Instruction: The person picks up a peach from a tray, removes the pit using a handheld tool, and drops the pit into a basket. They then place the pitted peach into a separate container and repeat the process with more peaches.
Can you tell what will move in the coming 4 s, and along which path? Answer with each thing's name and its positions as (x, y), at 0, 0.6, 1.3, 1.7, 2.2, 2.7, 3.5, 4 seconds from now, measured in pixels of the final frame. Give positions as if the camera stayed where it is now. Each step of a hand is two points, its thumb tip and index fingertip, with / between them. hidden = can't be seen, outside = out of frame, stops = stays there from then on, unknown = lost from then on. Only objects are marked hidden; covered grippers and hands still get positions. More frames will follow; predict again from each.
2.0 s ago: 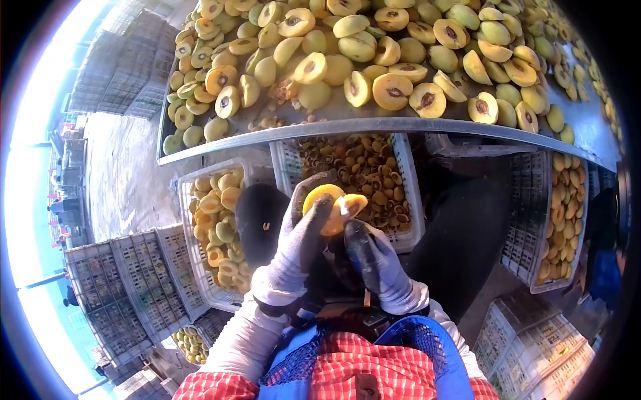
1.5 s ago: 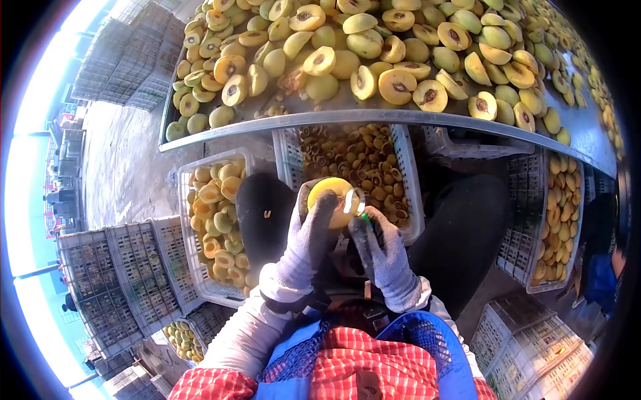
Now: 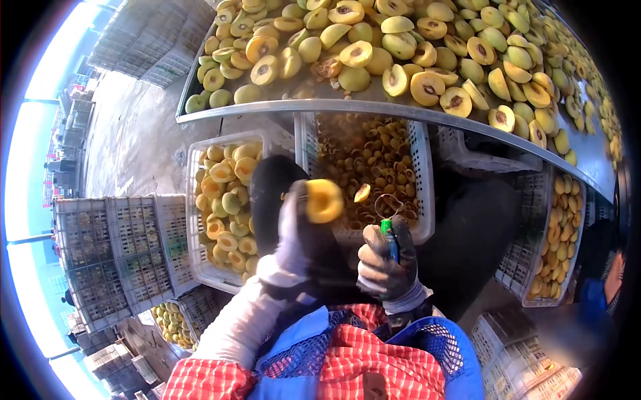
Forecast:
green-handled pitting tool: (388, 230) (387, 216) (412, 196) (393, 220) (387, 245) (392, 226) (390, 205) (393, 208)
yellow peach half: (356, 54) (362, 49) (392, 178) (390, 188) (381, 203) (259, 200) hidden hidden
blemished peach half: (327, 67) (327, 67) (327, 67) (327, 67) (327, 67) (327, 67) (324, 110) (370, 171)
left hand: (298, 184)/(320, 186) (367, 67)/(352, 41) (386, 169)/(383, 160) (379, 172)/(379, 167) (385, 205)/(382, 182) (266, 203)/(255, 195) (332, 97)/(327, 88) (368, 85)/(357, 57)
right hand: (399, 217)/(381, 246) (393, 203)/(371, 215) (399, 206)/(406, 195) (386, 234)/(389, 217) (394, 229)/(381, 258) (402, 215)/(387, 239) (395, 196)/(377, 212) (398, 199)/(382, 213)

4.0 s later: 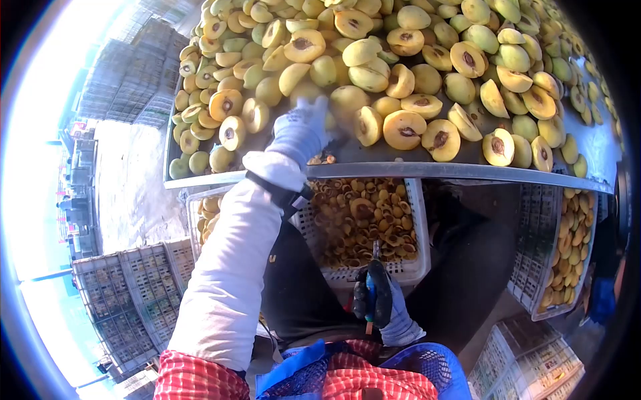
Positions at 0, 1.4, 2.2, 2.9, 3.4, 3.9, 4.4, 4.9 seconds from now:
green-handled pitting tool: (374, 272) (409, 290) (389, 313) (364, 333) (364, 315) (373, 291) (399, 284) (428, 284)
greenish peach half: (325, 118) (356, 290) (344, 276) (366, 282) (270, 269) hidden hidden hidden
yellow peach half: (441, 139) (441, 139) (441, 139) (441, 139) (441, 139) (422, 132) (397, 124) (400, 282)
left hand: (335, 138)/(320, 104) (365, 281)/(370, 254) (336, 279)/(348, 260) (363, 292)/(371, 271) (264, 273)/(259, 264) (477, 169)/(489, 128) (397, 142)/(411, 110) (391, 309)/(393, 251)
right hand: (378, 264)/(363, 277) (376, 298)/(391, 279) (362, 319)/(377, 307) (372, 330)/(355, 331) (372, 299)/(355, 325) (381, 276)/(361, 293) (406, 269)/(385, 281) (403, 297)/(399, 276)

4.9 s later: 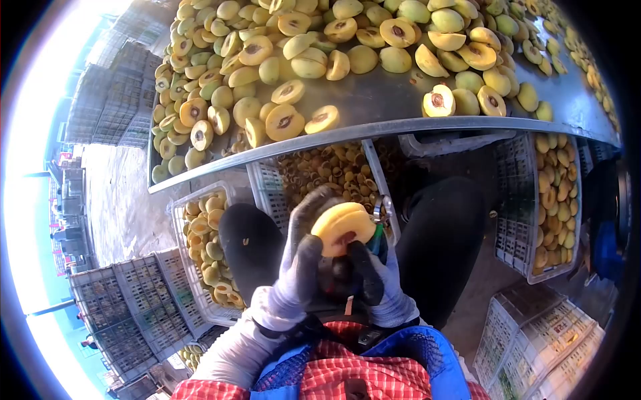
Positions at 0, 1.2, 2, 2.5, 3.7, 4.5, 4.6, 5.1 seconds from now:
green-handled pitting tool: (377, 232) (328, 262) (323, 288) (307, 289) (355, 207) (323, 243) (320, 249) (327, 250)
yellow peach half: (343, 229) (312, 237) (321, 243) (318, 253) hidden hidden hidden hidden
large yellow peach half: (284, 122) (284, 122) (284, 122) (284, 122) (283, 116) (286, 223) (284, 229) (291, 232)
left hand: (321, 242)/(326, 196) (287, 237)/(300, 216) (315, 246)/(315, 226) (304, 252)/(317, 239) (295, 124)/(286, 106) (292, 211)/(298, 198) (289, 215)/(295, 202) (304, 221)/(303, 207)
right hand: (350, 246)/(346, 228) (318, 271)/(328, 249) (324, 272)/(314, 300) (313, 271)/(312, 305) (348, 214)/(339, 209) (314, 251)/(326, 237) (310, 260)/(321, 241) (320, 269)/(317, 251)

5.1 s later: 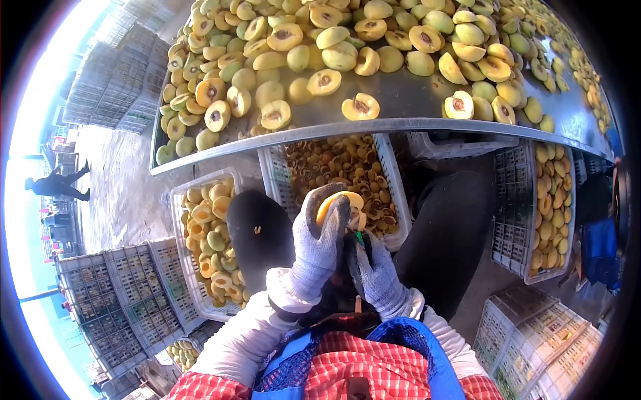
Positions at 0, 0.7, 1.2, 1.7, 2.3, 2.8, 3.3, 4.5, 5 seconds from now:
green-handled pitting tool: (359, 236) (367, 248) (378, 250) (366, 273) (366, 259) (344, 276) (329, 268) hidden hidden
large yellow peach half: (340, 210) (348, 227) (368, 228) (360, 233) (356, 214) (338, 234) (223, 260) hidden hidden
yellow peach half: (275, 115) (275, 115) (275, 115) (275, 115) (275, 115) (275, 115) (275, 115) (295, 117) (335, 204)
left hand: (346, 202)/(340, 190) (348, 224)/(337, 201) (373, 223)/(371, 209) (368, 241)/(372, 212) (365, 224)/(371, 193) (347, 241)/(352, 215) (220, 263)/(214, 248) (303, 127)/(290, 98) (333, 230)/(320, 175)
right hand: (349, 255)/(349, 236) (353, 262)/(363, 239) (359, 279)/(360, 255) (372, 251)/(366, 285) (366, 235)/(354, 269) (347, 256)/(345, 286) (338, 255)/(328, 285) (351, 219)/(352, 200) (346, 214)/(339, 207)

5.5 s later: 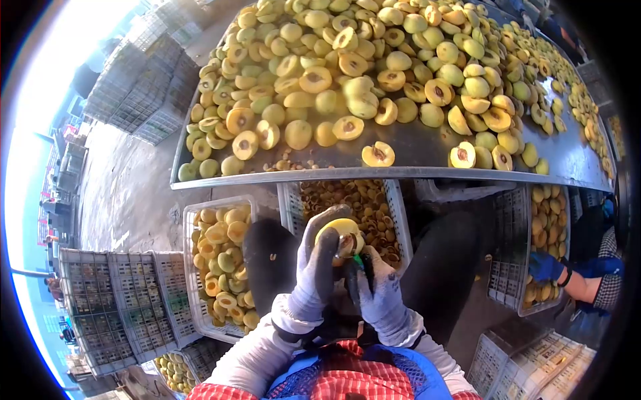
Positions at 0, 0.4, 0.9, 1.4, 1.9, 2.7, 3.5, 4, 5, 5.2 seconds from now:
green-handled pitting tool: (358, 261) (357, 258) (357, 288) (353, 294) (358, 273) (405, 227) (361, 270) (356, 289) (344, 276) (331, 259)
yellow peach half: (340, 238) (338, 237) (346, 246) (338, 269) hidden hidden hidden hidden hidden hidden
split yellow peach half: (378, 155) (378, 155) (378, 155) (378, 155) (378, 155) (369, 228) (344, 248) (351, 259) hidden hidden
left hand: (331, 230)/(340, 212) (336, 226)/(339, 213) (350, 242)/(352, 226) (321, 260)/(340, 255) (316, 197)/(299, 175) (375, 226)/(372, 203) (342, 245)/(347, 233) (346, 253)/(358, 253) (233, 229)/(220, 217) (310, 81)/(294, 61)
right hand: (350, 268)/(355, 260) (349, 266)/(353, 251) (354, 282)/(340, 288) (360, 279)/(347, 308) (367, 263)/(353, 286) (385, 233)/(385, 222) (354, 278)/(359, 265) (363, 276)/(354, 306) (349, 266)/(336, 285) (337, 246)/(322, 268)

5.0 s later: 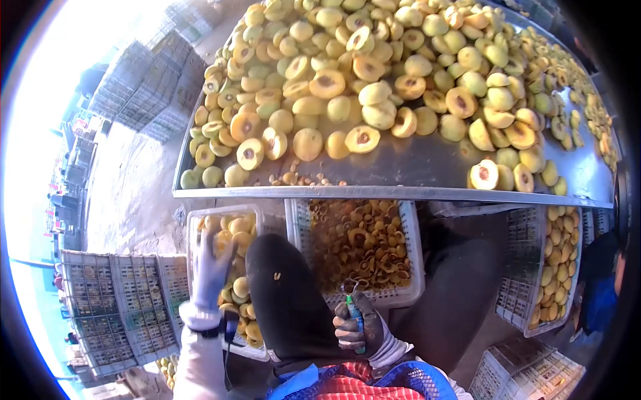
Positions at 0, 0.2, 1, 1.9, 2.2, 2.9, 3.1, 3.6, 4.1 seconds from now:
green-handled pitting tool: (352, 304) (338, 287) (386, 267) (370, 301) (376, 303) (376, 302) (381, 309) (380, 321) (374, 315)
yellow peach half: hidden hidden (348, 122) (360, 280) (361, 282) (365, 283) (373, 288) (374, 296) (333, 298)
left hand: (234, 247)/(222, 233) (321, 86)/(304, 63) (365, 141)/(355, 107) (347, 270)/(354, 258) (357, 279)/(357, 261) (370, 283)/(365, 267) (378, 289)/(377, 271) (382, 290)/(390, 281) (319, 283)/(339, 277)
right hand: (357, 293)/(343, 314) (346, 273)/(328, 297) (385, 266)/(370, 269) (365, 308)/(377, 297) (366, 309)/(375, 297) (367, 322)/(369, 303) (371, 325)/(366, 318) (389, 308)/(378, 335) (377, 310)/(364, 325)

